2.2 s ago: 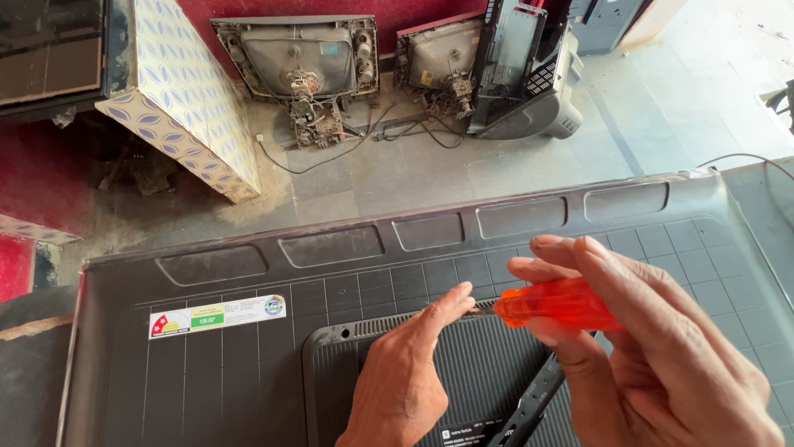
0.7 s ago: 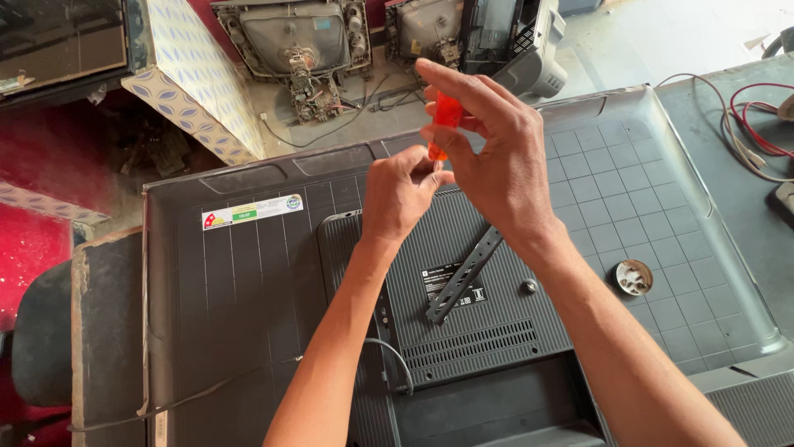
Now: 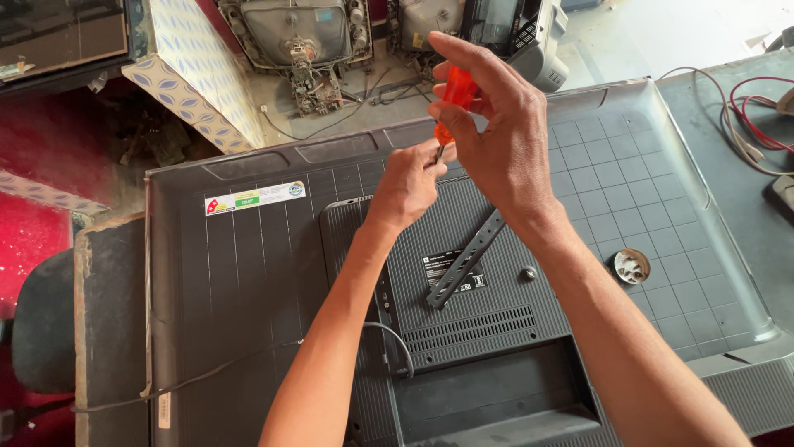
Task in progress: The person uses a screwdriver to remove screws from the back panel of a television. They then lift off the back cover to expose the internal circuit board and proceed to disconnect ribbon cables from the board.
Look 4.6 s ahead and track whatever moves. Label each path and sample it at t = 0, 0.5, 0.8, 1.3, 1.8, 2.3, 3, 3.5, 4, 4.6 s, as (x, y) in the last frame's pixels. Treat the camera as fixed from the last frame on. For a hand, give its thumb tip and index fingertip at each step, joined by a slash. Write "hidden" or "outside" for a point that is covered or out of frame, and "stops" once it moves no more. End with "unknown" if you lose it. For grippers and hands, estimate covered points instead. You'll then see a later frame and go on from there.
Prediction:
orange-handled screwdriver: (447, 124) (449, 121) (453, 114) (500, 92) outside outside (727, 120) (575, 95) (565, 99) (563, 92)
left hand: (454, 157)/(449, 152) (460, 175)/(448, 154) (448, 171)/(442, 148) (425, 174)/(443, 160) (433, 145)/(430, 150) (502, 154)/(516, 150) (562, 242)/(574, 236) (489, 195)/(508, 145) (490, 193)/(506, 147) (522, 149)/(541, 130)
right hand: (431, 108)/(438, 33) (434, 109)/(443, 29) (449, 94)/(452, 19) (502, 68)/outside outside outside (761, 112)/outside (579, 96)/(621, 34) (542, 110)/(587, 48) (557, 98)/(576, 6)

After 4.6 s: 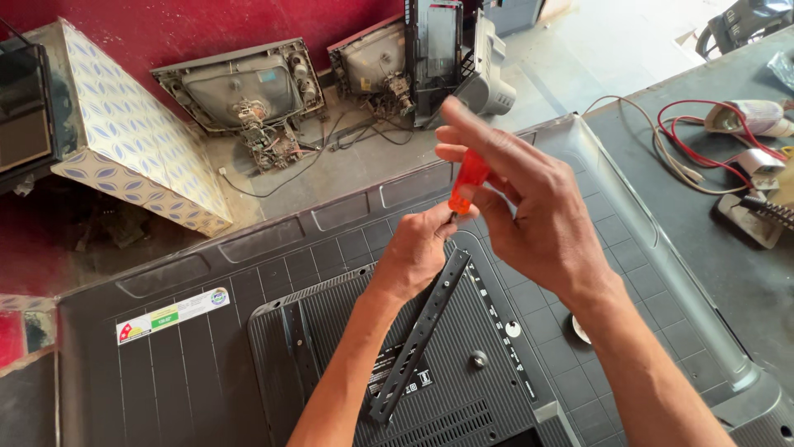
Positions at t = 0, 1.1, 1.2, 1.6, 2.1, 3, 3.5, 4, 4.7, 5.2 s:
orange-handled screwdriver: (464, 194) (468, 191) (456, 185) (456, 179) (482, 175) outside (719, 329) (686, 328) (672, 326) (679, 324)
black perforated mounting bracket: (419, 335) (419, 335) (419, 335) (419, 335) (419, 335) (419, 335) (432, 303) (437, 303) (439, 331) (428, 337)
left hand: (456, 222)/(472, 199) (465, 228)/(453, 222) (477, 226)/(464, 196) (471, 216)/(467, 205) (436, 243)/(451, 202) (548, 320)/(561, 275) (464, 308)/(424, 298) (451, 302)/(425, 298) outside/(274, 436) (358, 433)/outside
right hand: (464, 194)/(454, 105) (442, 180)/(444, 102) (439, 178)/(447, 105) (436, 190)/(446, 107) (465, 159)/(488, 70) outside (738, 356)/(778, 373) (698, 359)/(721, 354) (675, 365)/(705, 350) (399, 363)/(449, 295)

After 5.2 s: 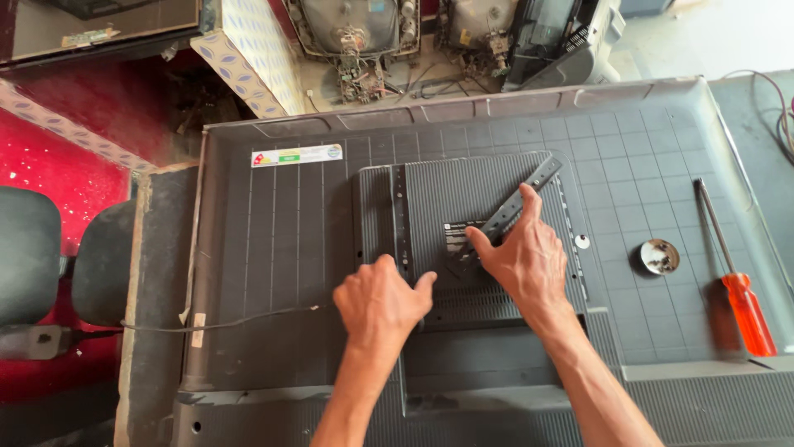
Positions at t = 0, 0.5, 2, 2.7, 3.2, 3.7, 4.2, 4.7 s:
black ribbed TV back cover: (469, 246) (469, 246) (469, 246) (469, 246) (469, 246) (473, 235) (477, 239) (500, 236)
black perforated mounting bracket: (506, 214) (513, 217) (535, 213) stops
grey power cord with plug: (254, 317) (254, 317) (388, 321) (380, 380) (415, 346) stops
left hand: (429, 274)/(391, 284) (416, 272)/(387, 293) (393, 324)/(385, 315) (384, 372)/(381, 365) (408, 276)/(372, 269) (406, 238)/(375, 235) (410, 238)/(383, 241) (411, 239)/(381, 244)
right hand: (473, 234)/(532, 186) (515, 237)/(536, 192) (689, 311)/(684, 294) (673, 329)/(671, 315) (685, 316)/(676, 303) (697, 301)/(690, 288) (531, 252)/(579, 211) (525, 246)/(564, 187)

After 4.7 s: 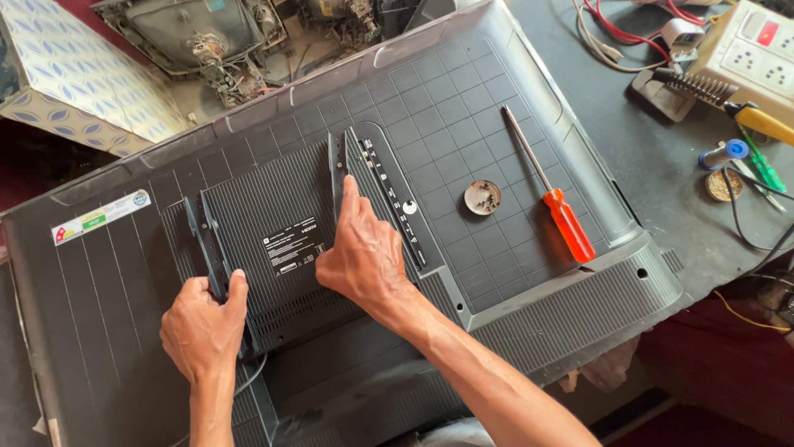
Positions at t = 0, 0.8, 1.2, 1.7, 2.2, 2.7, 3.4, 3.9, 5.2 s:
orange-handled screwdriver: (552, 194) (552, 194) (552, 194) (575, 185) (406, 102) (349, 77) (336, 77) (367, 100) (327, 87)
black perforated mounting bracket: (339, 214) (328, 210) (321, 218) (347, 222) (363, 227) (357, 224) (357, 224) (332, 210) (323, 230)
left hand: (239, 275)/(214, 289) (237, 264)/(212, 288) (245, 256)/(202, 251) (367, 216)/(335, 193) (387, 159)/(379, 116) (379, 126)/(373, 120) (365, 131)/(363, 120) (351, 221)/(329, 185) (363, 126)/(356, 112)
right hand: (338, 249)/(358, 175) (309, 229)/(357, 173) (391, 207)/(405, 180) (582, 210)/(595, 191) (415, 86)/outside (343, 65)/outside (333, 62)/outside (374, 77)/outside (337, 67)/outside

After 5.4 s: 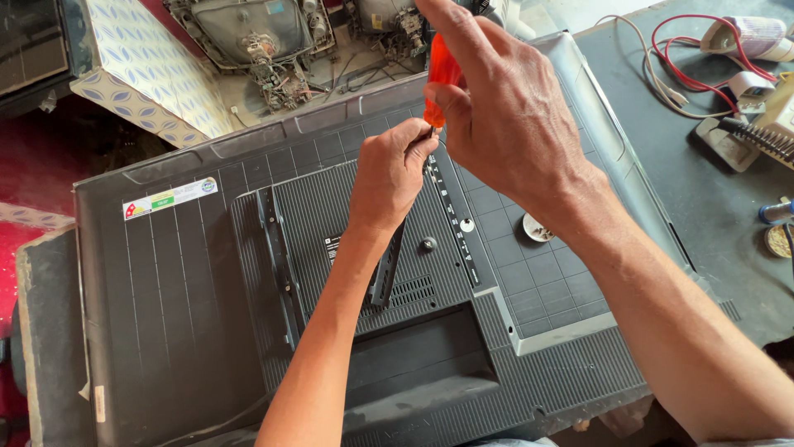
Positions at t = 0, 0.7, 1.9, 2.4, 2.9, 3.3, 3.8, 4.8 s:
orange-handled screwdriver: (437, 106) (425, 108) (436, 109) (442, 104) (447, 99) (479, 99) outside (695, 202)
black perforated mounting bracket: (396, 238) (396, 238) (396, 238) (396, 238) (396, 238) (396, 238) (396, 238) (402, 221)
left hand: (437, 137)/(430, 132) (433, 134)/(431, 126) (445, 142)/(463, 126) (448, 144)/(460, 125) (443, 163)/(436, 151) (421, 175)/(421, 172) (522, 222)/(526, 210) (416, 160)/(389, 158)
right hand: (438, 87)/outside (409, 81)/(392, 11) (436, 73)/(417, 37) (430, 80)/(425, 7) (436, 80)/(434, 5) (478, 67)/(481, 7) outside (703, 235)/(706, 219)

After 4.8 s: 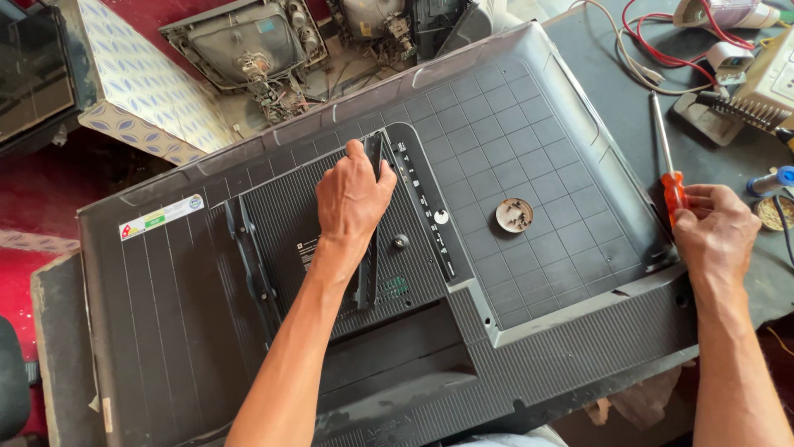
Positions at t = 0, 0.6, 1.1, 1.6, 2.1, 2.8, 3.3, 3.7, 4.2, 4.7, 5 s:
black ribbed TV back cover: (331, 253) (328, 260) (340, 255) (339, 260) (338, 256) (342, 260) (343, 263) (346, 264) (346, 260) (318, 283) (290, 302)
black perforated mounting bracket: (370, 221) (361, 228) (355, 235) stops
grey power cord with plug: (191, 434) (191, 434) (191, 434) (191, 434) (191, 434) (191, 434) (191, 434) (191, 434) (182, 441) outside outside
left hand: (384, 162)/(359, 161) (386, 167)/(358, 159) (265, 302)/(228, 298) (255, 300)/(238, 292) (253, 291)/(240, 290) (283, 289)/(256, 300) (283, 290)/(256, 305) (285, 294)/(257, 306) (250, 414)/(243, 417) (368, 418)/(351, 396) (319, 422)/(308, 410)
right hand: (684, 213)/(687, 196) (584, 220)/(593, 197) (456, 266)/(480, 232) (461, 266)/(484, 230) (474, 267)/(479, 226) (464, 271)/(471, 237) (466, 271)/(473, 233) (473, 273)/(479, 232) (479, 249)/(473, 226) (460, 255)/(440, 248) (438, 258)/(416, 251)

